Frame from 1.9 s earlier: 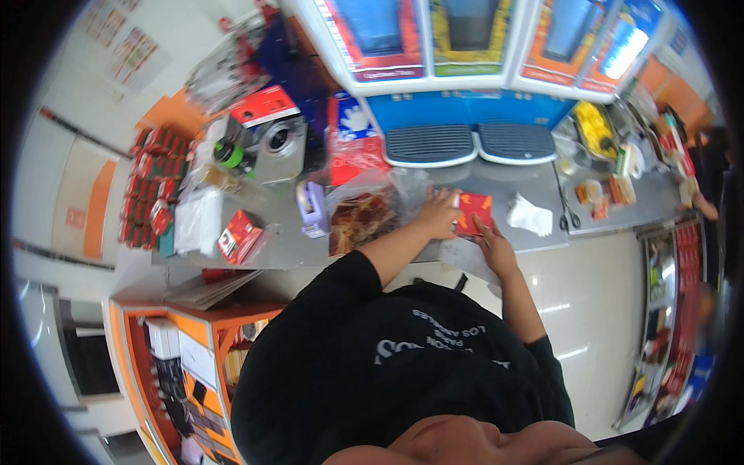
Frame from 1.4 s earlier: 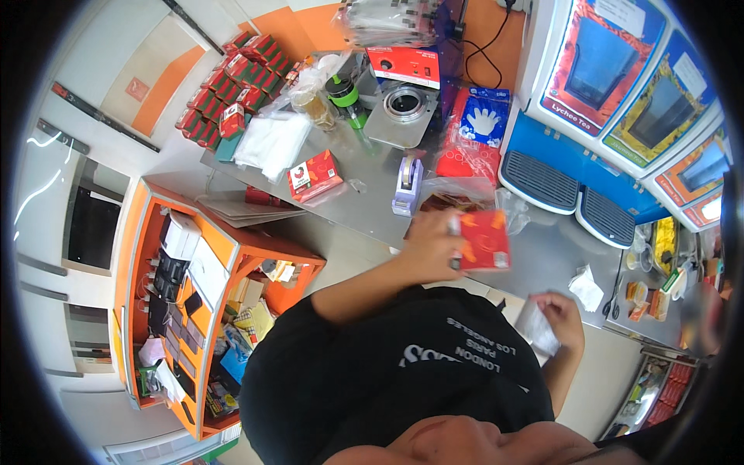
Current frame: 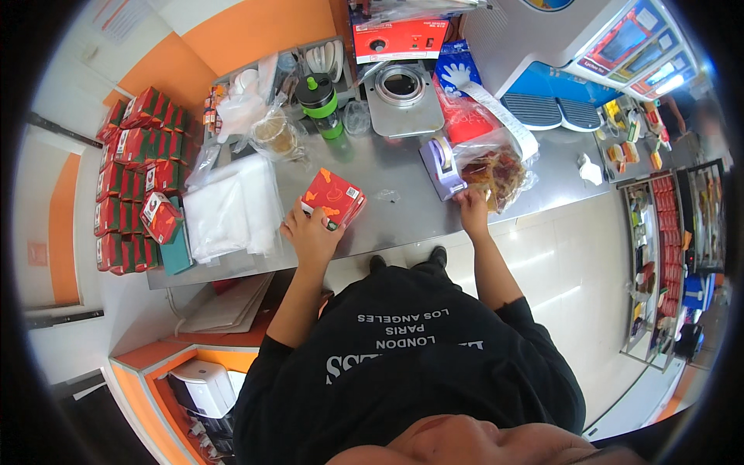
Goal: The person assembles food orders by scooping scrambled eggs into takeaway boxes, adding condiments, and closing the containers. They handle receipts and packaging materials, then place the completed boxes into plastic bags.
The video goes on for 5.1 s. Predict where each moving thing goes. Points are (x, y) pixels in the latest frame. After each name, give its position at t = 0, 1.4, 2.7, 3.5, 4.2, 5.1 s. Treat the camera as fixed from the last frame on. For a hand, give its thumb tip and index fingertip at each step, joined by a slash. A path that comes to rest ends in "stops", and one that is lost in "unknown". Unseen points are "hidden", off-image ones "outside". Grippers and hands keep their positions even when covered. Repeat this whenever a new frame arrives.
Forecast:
red takeaway box: (332, 199) (326, 196) (317, 209) stops
long paper receipt: (506, 120) (506, 120) (491, 124) (534, 171) (564, 179) (546, 172)
left hand: (341, 228)/(325, 222) (335, 219)/(311, 211) (412, 274)/(407, 256) (525, 213)/(530, 181) (559, 196)/(556, 172) (547, 197)/(538, 172)
right hand: (461, 198)/(464, 198) (335, 217)/(349, 209) (503, 139)/(506, 132) (536, 207)/(538, 200) (620, 150)/(620, 152) (632, 171)/(631, 170)

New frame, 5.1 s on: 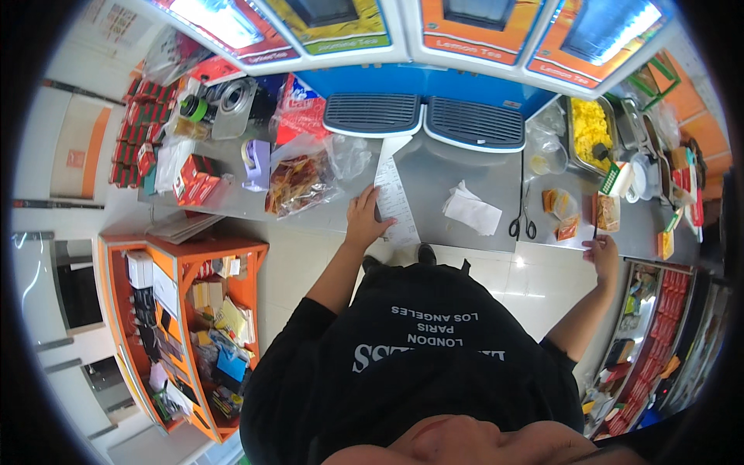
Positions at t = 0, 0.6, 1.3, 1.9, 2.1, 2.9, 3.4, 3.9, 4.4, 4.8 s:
black pen: (594, 237) (440, 227) (422, 192) (415, 194) (411, 195) (420, 195) (421, 200) stops
right hand: (593, 239)/(592, 237) (440, 241)/(440, 240) (417, 194)/(409, 188) (399, 186)/(403, 190) (396, 188)/(403, 189) (404, 187)/(411, 188) (406, 192)/(413, 193) (406, 195)/(413, 195) stops

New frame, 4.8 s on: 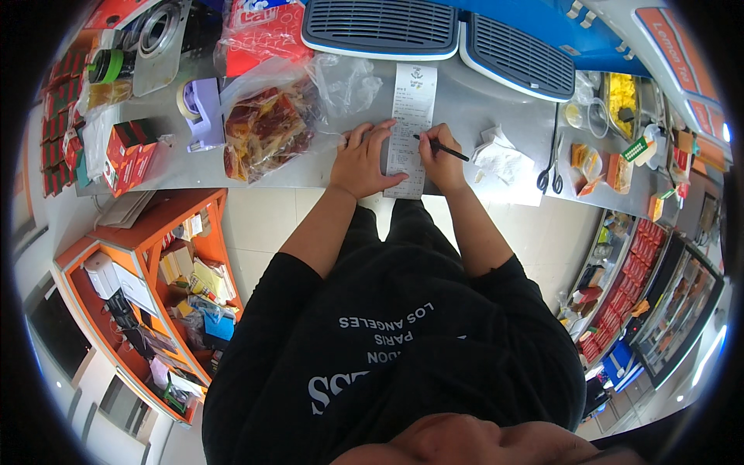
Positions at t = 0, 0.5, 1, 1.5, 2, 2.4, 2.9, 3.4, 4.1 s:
black pen: (442, 148) (432, 151) (428, 152) (439, 153) (431, 154) (438, 164) (437, 165) (438, 165) (443, 163)
right hand: (419, 136)/(429, 137) (410, 142)/(418, 143) (406, 145)/(415, 144) (416, 143)/(423, 143) (410, 148)/(416, 149) (416, 154)/(425, 156) (417, 157)/(425, 157) (416, 158)/(424, 159) (425, 151)/(432, 151)

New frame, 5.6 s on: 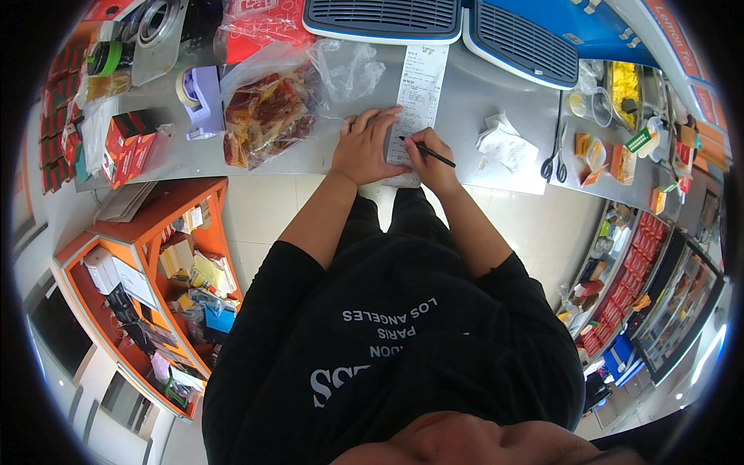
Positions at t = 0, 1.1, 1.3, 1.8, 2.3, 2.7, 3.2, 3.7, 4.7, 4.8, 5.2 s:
black pen: (428, 151) (439, 150) (446, 159) (434, 149) (449, 147) (436, 147) (441, 145) (433, 152) (441, 159) (441, 159) (449, 160)
right hand: (409, 142)/(416, 141) (418, 139)/(423, 141) (424, 147)/(431, 148) (428, 144)/(426, 135) (431, 131)/(425, 128) (413, 137)/(420, 135) (419, 135)/(425, 136) (411, 141)/(416, 141) (418, 149)/(424, 148) (417, 148)/(424, 148) (426, 147)/(431, 147)

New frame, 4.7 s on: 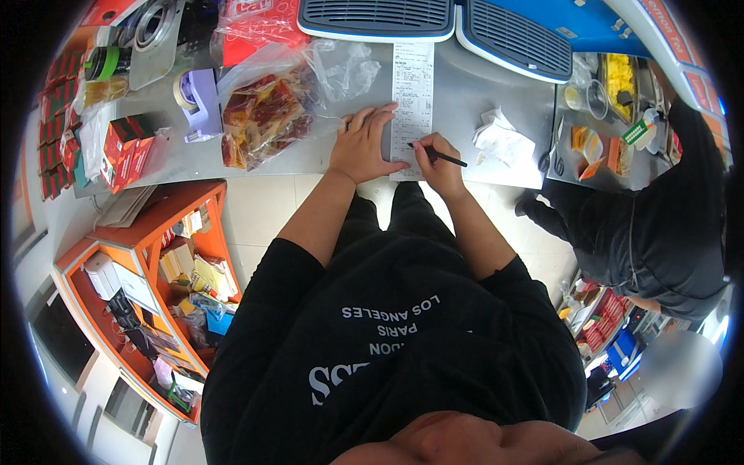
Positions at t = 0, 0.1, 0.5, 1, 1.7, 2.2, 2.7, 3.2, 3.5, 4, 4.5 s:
black pen: (438, 155) (438, 155) (446, 156) (431, 156) (440, 104) (465, 80) (410, 100) stops
white, orange and green takeaway box: (621, 152) (621, 152) (621, 152) (621, 152) (621, 152) (621, 152) (621, 152) (621, 152) (608, 138) (615, 144) (586, 165)
left hand: (402, 165)/(390, 117) (402, 166)/(390, 117) (403, 165)/(391, 118) (400, 162)/(391, 118) (402, 165)/(390, 117) (401, 162)/(392, 114) (388, 133)/(383, 105) (348, 185)/(344, 171) (333, 205)/(324, 195) (329, 205)/(318, 195) (380, 191)/(360, 181)
right hand: (415, 146)/(421, 145) (414, 146)/(421, 145) (423, 144)/(428, 144) (405, 152)/(412, 150) (415, 105)/(420, 108) (435, 86)/(453, 95) (541, 161)/(544, 159) (618, 184)/(617, 179) (614, 156)/(609, 149) (610, 165)/(608, 167) (589, 192)/(588, 195)

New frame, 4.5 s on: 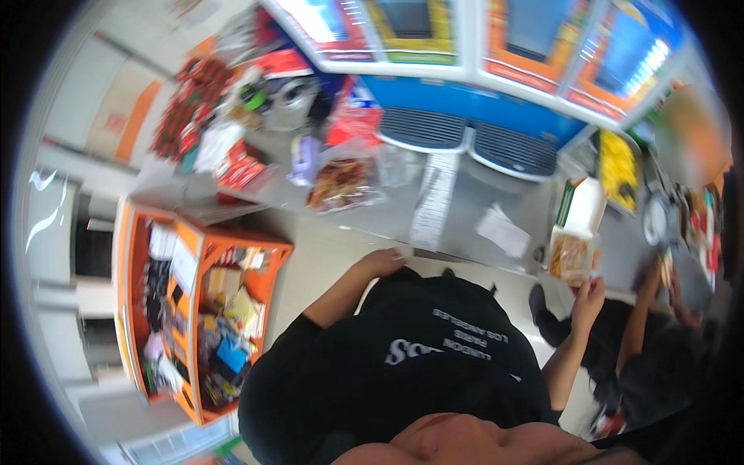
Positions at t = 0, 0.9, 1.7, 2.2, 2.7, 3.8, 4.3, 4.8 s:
white, orange and green takeaway box: (573, 246) (406, 212) (406, 222) (409, 218) (404, 217) (399, 212) (403, 215) (405, 215)
left hand: (405, 261)/(395, 255) (392, 195)/(391, 186) (392, 223)/(396, 218) (387, 223)/(395, 226) (383, 220)/(387, 221) (389, 211)/(416, 236) (392, 216)/(415, 225) (400, 219)/(387, 224)
right hand: (586, 279)/(585, 283) (426, 208)/(430, 191) (421, 227)/(427, 217) (427, 225)/(430, 228) (418, 225)/(423, 229) (399, 224)/(400, 230) (404, 228)/(407, 244) (411, 221)/(414, 241)

